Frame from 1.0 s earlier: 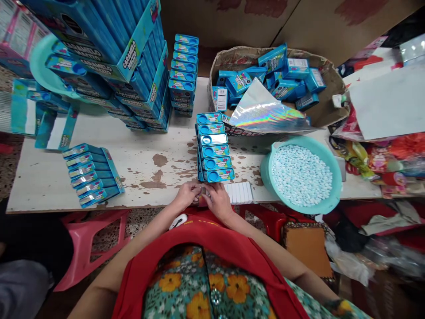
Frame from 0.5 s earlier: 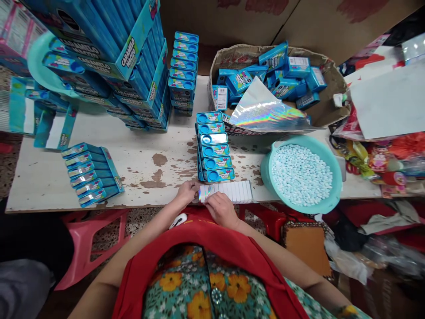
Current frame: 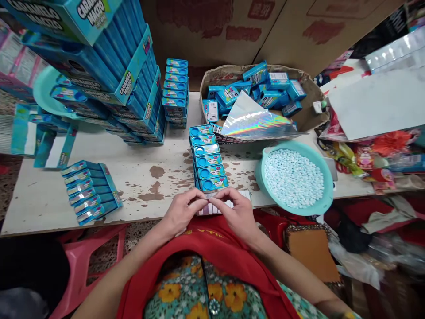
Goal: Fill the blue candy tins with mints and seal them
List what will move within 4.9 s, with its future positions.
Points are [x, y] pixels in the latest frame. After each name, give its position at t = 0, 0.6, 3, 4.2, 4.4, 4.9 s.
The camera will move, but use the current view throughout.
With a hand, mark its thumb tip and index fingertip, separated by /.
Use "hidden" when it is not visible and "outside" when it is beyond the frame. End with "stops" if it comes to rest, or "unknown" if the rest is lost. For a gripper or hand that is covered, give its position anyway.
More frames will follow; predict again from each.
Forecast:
used white sticker backing sheet: [229, 202] [229, 202] [256, 241] hidden hidden hidden
holographic sticker sheet: [252, 120] [252, 120] [252, 120] [255, 121] [259, 117] [362, 59]
small holographic seal sticker: [207, 198] [208, 184] hidden hidden hidden hidden
left hand: [207, 202]/[207, 203] [201, 182]/[199, 181] unknown
right hand: [214, 198]/[216, 201] [215, 180]/[224, 179] [263, 223]/[266, 226] unknown

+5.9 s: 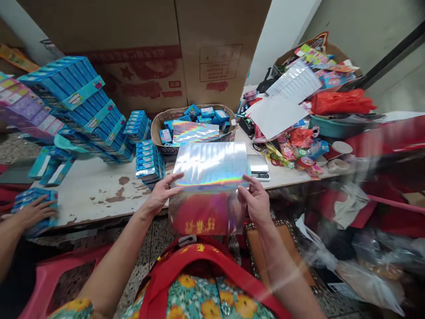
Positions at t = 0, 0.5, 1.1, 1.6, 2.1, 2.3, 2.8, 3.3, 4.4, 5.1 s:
holographic sticker sheet: [209, 182] [186, 211] [146, 216] [154, 206] [159, 199] [160, 200] [171, 197] [170, 201] [168, 205] [166, 201]
left hand: [183, 188]/[183, 175] [152, 204]/[155, 201] [114, 210]/[118, 207] unknown
right hand: [240, 187]/[245, 176] [221, 200]/[220, 197] [165, 203]/[166, 205] [179, 199]/[179, 196] [177, 187]/[176, 188] [179, 188]/[176, 188] [186, 182]/[183, 177] [185, 194]/[182, 183] [184, 201]/[184, 188] [178, 187]/[180, 191]

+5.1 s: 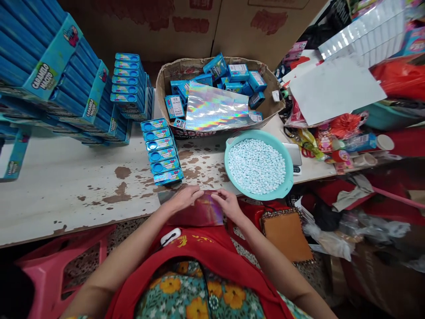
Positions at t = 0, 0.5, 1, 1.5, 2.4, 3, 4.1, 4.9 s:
holographic sticker sheet: [196, 211] [223, 199] [196, 197] [190, 205] [189, 202] [170, 205] [170, 205] [187, 201]
small holographic seal sticker: hidden hidden hidden hidden [209, 193] [177, 185] [156, 168] hidden
left hand: [202, 192]/[197, 199] [195, 192]/[196, 185] [197, 187]/[205, 181] [200, 188]/[199, 188] [200, 179]/[203, 182] [171, 190]/[175, 190] [150, 168]/[150, 169] [195, 181]/[198, 179]
right hand: [212, 194]/[212, 196] [265, 224]/[262, 214] [199, 209]/[197, 197] [204, 185]/[204, 182] [211, 193]/[214, 196] [181, 186]/[184, 189] [164, 164]/[169, 159] [204, 187]/[206, 175]

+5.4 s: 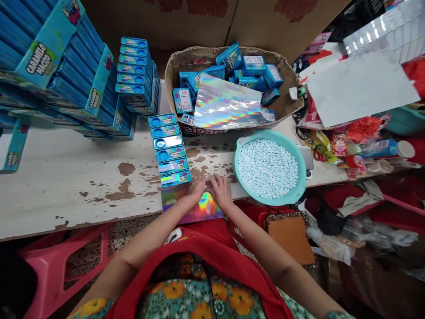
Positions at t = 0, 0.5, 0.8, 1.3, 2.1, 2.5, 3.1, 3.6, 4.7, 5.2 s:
holographic sticker sheet: [196, 203] [194, 201] [195, 202] [196, 202] [181, 209] [181, 209] [196, 204] [197, 205] hidden [192, 203]
small holographic seal sticker: hidden hidden hidden [214, 190] [159, 156] [165, 156] hidden hidden hidden hidden
small holographic seal sticker: hidden hidden hidden hidden hidden hidden hidden hidden [219, 193] [169, 161]
right hand: [209, 189]/[208, 178] [213, 196]/[213, 190] [211, 190]/[211, 178] [217, 191]/[217, 193] [167, 152]/[171, 155] [172, 148]/[181, 146] [208, 189]/[209, 181] [210, 200]/[209, 189] [224, 190]/[225, 192] [183, 162]/[188, 166]

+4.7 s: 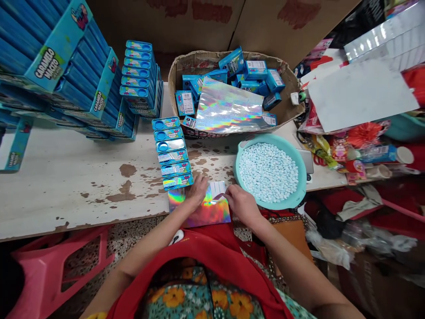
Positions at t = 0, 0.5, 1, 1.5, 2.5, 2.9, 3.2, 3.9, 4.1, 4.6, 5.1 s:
small holographic seal sticker: [220, 196] [172, 164] [163, 150] hidden hidden hidden hidden hidden hidden hidden hidden
small holographic seal sticker: hidden hidden hidden hidden [208, 193] [216, 193] [190, 172] [166, 134] hidden hidden hidden
right hand: [225, 193]/[226, 195] [186, 166]/[190, 169] [171, 145]/[178, 139] [199, 166]/[201, 159] [212, 196]/[213, 196] [223, 194]/[228, 196] [196, 171]/[200, 172] [178, 126]/[183, 124] [201, 163]/[203, 159] [202, 195]/[204, 185] [206, 198]/[204, 190]

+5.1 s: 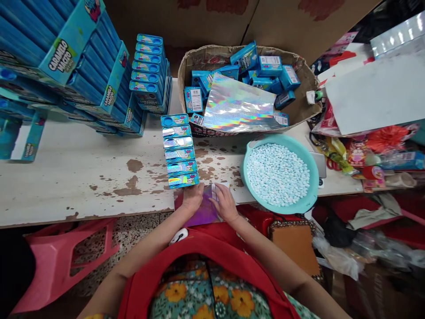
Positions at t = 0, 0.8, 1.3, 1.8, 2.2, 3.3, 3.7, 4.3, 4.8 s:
holographic sticker sheet: [203, 206] [204, 204] [191, 194] stops
tray of blue candy tins: [179, 151] [179, 151] [179, 151] [179, 151] [179, 151] [110, 185] [69, 182] stops
small holographic seal sticker: hidden [220, 197] [217, 193] [182, 153] [161, 119] hidden hidden hidden hidden
left hand: [199, 189]/[202, 188] [200, 189]/[202, 190] [212, 196]/[217, 194] [173, 153]/[177, 157] [153, 119]/[153, 112] [82, 175]/[113, 172] [53, 181]/[46, 174] [176, 141]/[175, 148] [177, 136]/[177, 149]
right hand: [211, 198]/[209, 189] [223, 199]/[226, 198] [220, 202]/[224, 197] [189, 158]/[198, 160] [170, 121]/[176, 120] [96, 178]/[127, 159] [71, 209]/[78, 186] [190, 141]/[184, 142] [186, 153]/[189, 143]

